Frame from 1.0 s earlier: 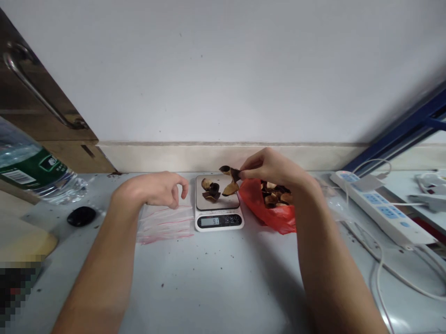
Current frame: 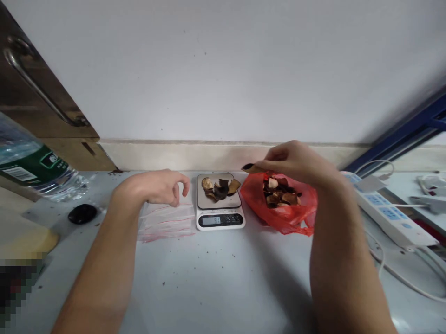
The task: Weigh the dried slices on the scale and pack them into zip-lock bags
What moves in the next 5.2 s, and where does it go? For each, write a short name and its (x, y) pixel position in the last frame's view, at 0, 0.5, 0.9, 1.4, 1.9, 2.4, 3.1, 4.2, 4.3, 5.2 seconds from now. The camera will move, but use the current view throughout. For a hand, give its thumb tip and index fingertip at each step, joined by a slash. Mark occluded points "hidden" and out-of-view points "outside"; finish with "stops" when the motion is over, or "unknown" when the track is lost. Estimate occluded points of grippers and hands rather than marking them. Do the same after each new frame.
bunch of dried brown slices: (219, 189) (219, 189) (219, 189) (219, 189) (215, 188) (220, 190) (212, 189) (203, 183) (180, 199) (206, 195)
clear zip-lock bag: (167, 217) (173, 193) (177, 186) (198, 179) (176, 186) (183, 192) (182, 193) (187, 193) (186, 190) (205, 187)
left hand: (173, 206)/(182, 199) (187, 178)/(184, 167) (198, 165)/(184, 155) (215, 202)/(216, 138) (184, 193)/(190, 166) (190, 205)/(199, 181) (209, 200)/(208, 172) (209, 201)/(208, 174) (207, 195)/(206, 168) (205, 162)/(199, 176)
right hand: (250, 169)/(269, 175) (233, 167)/(222, 164) (199, 164)/(194, 162) (195, 168)/(208, 166) (221, 193)/(221, 179) (235, 185)/(225, 189) (205, 173)/(191, 169) (204, 179)/(196, 168) (210, 164)/(201, 158) (207, 167)/(212, 164)

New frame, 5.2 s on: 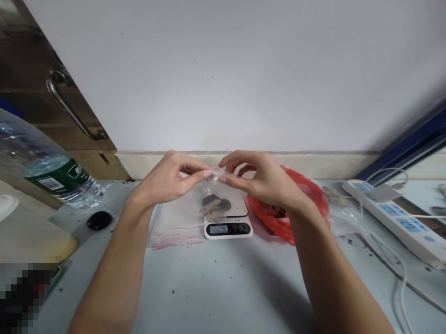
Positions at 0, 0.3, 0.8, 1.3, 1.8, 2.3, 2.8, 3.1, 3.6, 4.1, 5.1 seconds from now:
bunch of dried brown slices: (215, 204) (218, 205) (213, 196) (269, 175) (305, 185) (335, 193) stops
clear zip-lock bag: (215, 197) (219, 198) (218, 186) (297, 168) (365, 198) (347, 206) stops
bunch of dried brown and tan slices: hidden hidden hidden hidden hidden (281, 199) (305, 184) (291, 173) (225, 196) (224, 199) (224, 199)
clear zip-lock bag: hidden hidden hidden hidden hidden hidden hidden hidden (177, 225) (177, 225) (178, 208)
left hand: (214, 173)/(208, 186) (219, 175)/(214, 187) (202, 162)/(204, 169) (267, 168)/(273, 162) (265, 178)/(266, 183) (259, 184)/(259, 192) (247, 181)/(245, 187) (217, 194)/(217, 184) (206, 202)/(208, 188) (197, 211)/(199, 203) (187, 186)/(192, 180)
right hand: (216, 178)/(220, 175) (218, 175)/(220, 182) (238, 170)/(251, 181) (285, 172)/(267, 178) (338, 199)/(321, 194) (276, 210)/(266, 196) (298, 193)/(284, 188) (274, 183)/(262, 175) (225, 200)/(216, 190) (235, 183)/(223, 179) (280, 190)/(269, 189)

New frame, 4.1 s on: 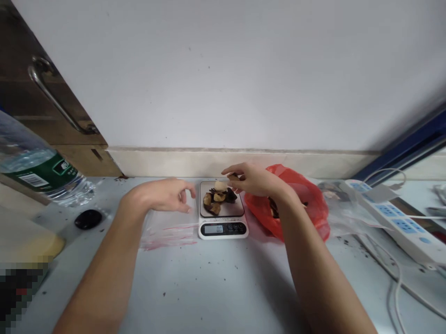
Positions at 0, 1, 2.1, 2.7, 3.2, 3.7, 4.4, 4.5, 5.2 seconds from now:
clear zip-lock bag: (169, 224) (170, 207) (172, 206) (175, 200) (199, 185) (177, 189) stops
small dark dried slice: (231, 196) (231, 196) (244, 187) hidden hidden hidden hidden hidden hidden
left hand: (191, 211)/(194, 202) (180, 184)/(186, 178) (183, 186)/(187, 179) (201, 170)/(192, 167) (220, 207)/(215, 146) (193, 195)/(187, 164) stops
right hand: (231, 182)/(219, 177) (277, 190)/(266, 189) (251, 187)/(239, 178) (214, 179)/(200, 180) (203, 174)/(216, 171) (218, 186)/(212, 182) (217, 194)/(214, 185) (219, 193)/(215, 186) (226, 185)/(222, 187)

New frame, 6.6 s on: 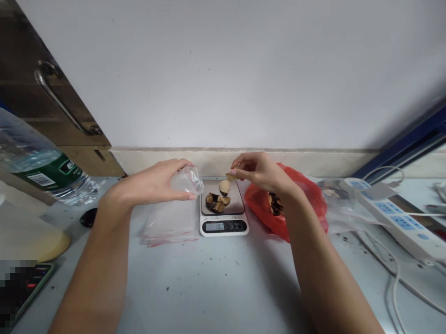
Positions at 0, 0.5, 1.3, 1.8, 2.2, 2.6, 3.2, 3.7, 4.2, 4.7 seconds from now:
bunch of dried brown and tan slices: (218, 198) (218, 198) (217, 198) (221, 189) (206, 181) (186, 200) (230, 190) (223, 203) (214, 195) (223, 196)
clear zip-lock bag: (181, 190) (182, 192) (182, 192) (188, 199) (187, 198) (190, 187) (226, 182) (223, 192) (219, 183) (227, 183)
small tan dried slice: (231, 176) (251, 172) hidden hidden hidden hidden hidden hidden hidden hidden
left hand: (198, 194)/(193, 170) (198, 196)/(193, 172) (198, 197)/(194, 174) (206, 209)/(205, 185) (211, 200)/(208, 189) (209, 192)/(210, 165) (207, 170)/(205, 170) (218, 167)/(218, 174) (203, 156)/(200, 163) (213, 157)/(209, 163)
right hand: (227, 174)/(232, 175) (245, 167)/(248, 170) (215, 208)/(213, 186) (224, 201)/(217, 196) (214, 195)/(199, 176) (224, 174)/(208, 172) (232, 165)/(242, 157) (226, 170)/(228, 177) (239, 166)/(243, 173) (242, 165)/(266, 174)

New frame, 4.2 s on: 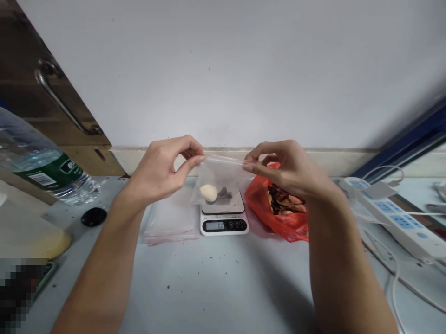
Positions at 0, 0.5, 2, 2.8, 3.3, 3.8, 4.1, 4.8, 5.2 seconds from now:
bunch of dried brown and tan slices: (215, 194) (221, 195) hidden (332, 190) stops
clear zip-lock bag: (220, 182) (224, 182) hidden (353, 202) stops
bunch of dried brown slices: hidden hidden hidden hidden (277, 191) (296, 185) (295, 176) (225, 192) (221, 195)
left hand: (203, 156)/(200, 162) (213, 156)/(209, 162) (281, 186)/(278, 186) (268, 184)/(266, 186) (264, 182)/(263, 186) (259, 178)/(260, 182) (241, 168)/(240, 174) (201, 193)/(202, 182) (201, 194)/(204, 183)
right hand: (239, 166)/(244, 172) (243, 164)/(266, 174) (321, 182)/(307, 181) (270, 206)/(265, 195) (277, 204)/(266, 189) (297, 201)/(275, 182) (297, 192)/(275, 173) (229, 200)/(211, 191) (233, 191)/(220, 188)

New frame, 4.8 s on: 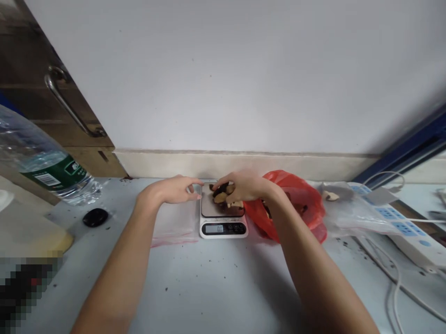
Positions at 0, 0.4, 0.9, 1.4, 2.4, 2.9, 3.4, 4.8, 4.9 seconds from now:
bunch of dried brown slices: (224, 195) (221, 198) (217, 201) (222, 201) (223, 202) (223, 202) (223, 202) (219, 201) (220, 199)
clear zip-lock bag: (176, 223) (176, 223) (176, 223) (176, 223) (179, 222) (172, 210) (193, 194) (190, 189) (191, 190)
left hand: (201, 196)/(202, 185) (201, 196)/(205, 186) (197, 194)/(200, 183) (199, 196)/(199, 184) (180, 234)/(190, 222) (191, 189)/(191, 180) (209, 178)/(195, 164) (200, 199)/(199, 167) (201, 200)/(199, 168)
right hand: (228, 203)/(211, 194) (233, 194)/(220, 191) (236, 187)/(232, 185) (231, 196)/(219, 193) (274, 185)/(261, 175) (257, 181)/(251, 175) (218, 183)/(221, 174) (216, 212)/(219, 208) (222, 210)/(222, 210)

